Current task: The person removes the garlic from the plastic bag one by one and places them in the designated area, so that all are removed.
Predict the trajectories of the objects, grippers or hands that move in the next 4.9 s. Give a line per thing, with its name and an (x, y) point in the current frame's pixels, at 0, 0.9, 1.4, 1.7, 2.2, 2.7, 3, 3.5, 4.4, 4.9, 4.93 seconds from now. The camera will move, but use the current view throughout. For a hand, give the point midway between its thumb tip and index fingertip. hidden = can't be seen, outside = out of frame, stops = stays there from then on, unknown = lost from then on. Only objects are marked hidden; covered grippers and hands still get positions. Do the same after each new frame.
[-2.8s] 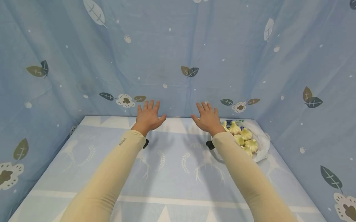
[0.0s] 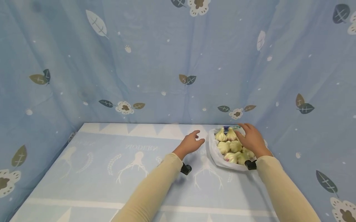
white plastic bag of garlic: (236, 149) (236, 149) (237, 150) (237, 150) (234, 150) (229, 150) (224, 150) (211, 152) (186, 155) (171, 157) (170, 157)
garlic bulb: (248, 152) (248, 152) (249, 153) (249, 153) (248, 152) (242, 153) (236, 154) (223, 155) (201, 158) (187, 159) (186, 159)
garlic bulb: (243, 158) (243, 158) (244, 160) (244, 160) (242, 160) (236, 160) (230, 161) (216, 163) (192, 167) (178, 168) (177, 168)
garlic bulb: (231, 158) (231, 158) (231, 159) (231, 159) (229, 158) (223, 159) (217, 159) (203, 161) (178, 165) (163, 167) (163, 167)
left hand: (201, 135) (208, 142) (210, 146) (211, 147) (208, 148) (202, 148) (196, 149) (183, 149) (158, 153) (142, 154) (141, 155)
right hand: (236, 128) (251, 135) (261, 141) (261, 144) (259, 146) (253, 146) (247, 146) (233, 147) (208, 150) (194, 151) (193, 150)

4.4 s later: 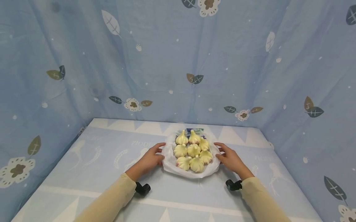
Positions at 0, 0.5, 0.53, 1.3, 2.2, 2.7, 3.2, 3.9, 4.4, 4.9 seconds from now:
white plastic bag of garlic: (191, 153) (176, 154) stops
garlic bulb: (206, 157) (192, 157) (191, 157) (191, 157) (191, 156) (190, 156) (190, 156) (194, 150) (201, 145) (212, 140)
garlic bulb: (196, 165) (183, 165) stops
garlic bulb: (183, 163) (169, 163) stops
left hand: (163, 150) (148, 150) (148, 151) (148, 150) (153, 144) (151, 142) stops
right hand: (213, 149) (199, 149) (198, 149) (202, 150) (191, 149) (187, 151) (187, 151) (193, 143) (201, 137) (214, 133)

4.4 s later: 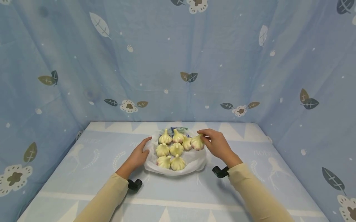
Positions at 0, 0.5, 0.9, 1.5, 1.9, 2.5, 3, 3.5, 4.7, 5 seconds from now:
garlic bulb: (197, 143) (209, 138) (219, 136) (237, 137) (246, 139) (258, 142) (260, 145) stops
right hand: (197, 135) (210, 131) (221, 129) (239, 130) (249, 132) (261, 135) (264, 138) (265, 140) (226, 135) (216, 136)

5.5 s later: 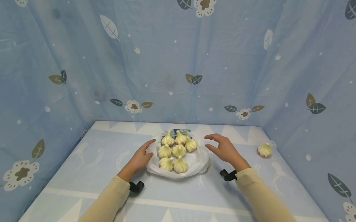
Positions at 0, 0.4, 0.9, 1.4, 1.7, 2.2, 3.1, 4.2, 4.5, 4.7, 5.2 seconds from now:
garlic bulb: (180, 165) (180, 165) (180, 165) (180, 165) (180, 166) (180, 166) (183, 157) (206, 142) (214, 139) (219, 137) (233, 136)
right hand: (204, 142) (192, 149) (182, 156) (177, 159) (177, 159) (177, 160) (183, 153) (208, 136) (216, 133) (222, 131) (236, 130)

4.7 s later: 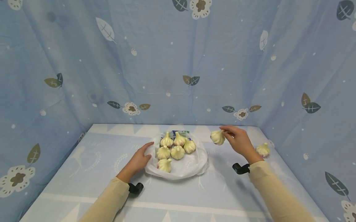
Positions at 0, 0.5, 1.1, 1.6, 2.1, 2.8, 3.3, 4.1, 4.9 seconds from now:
garlic bulb: (217, 138) (231, 137) (242, 140) (247, 144) (248, 146) stops
right hand: (220, 131) (234, 130) (245, 133) (250, 136) (251, 139) (249, 139) (238, 134) (208, 138) (190, 146)

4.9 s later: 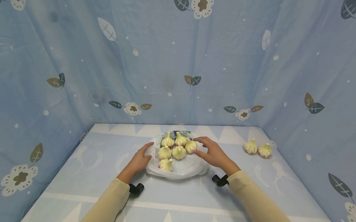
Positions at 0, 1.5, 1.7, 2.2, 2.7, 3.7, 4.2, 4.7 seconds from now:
garlic bulb: (166, 165) (165, 166) (165, 166) (172, 165) (179, 157) (199, 149) (212, 148) (223, 148)
right hand: (192, 146) (166, 163) (167, 163) (171, 160) (179, 153) (200, 143) (213, 142) (225, 142)

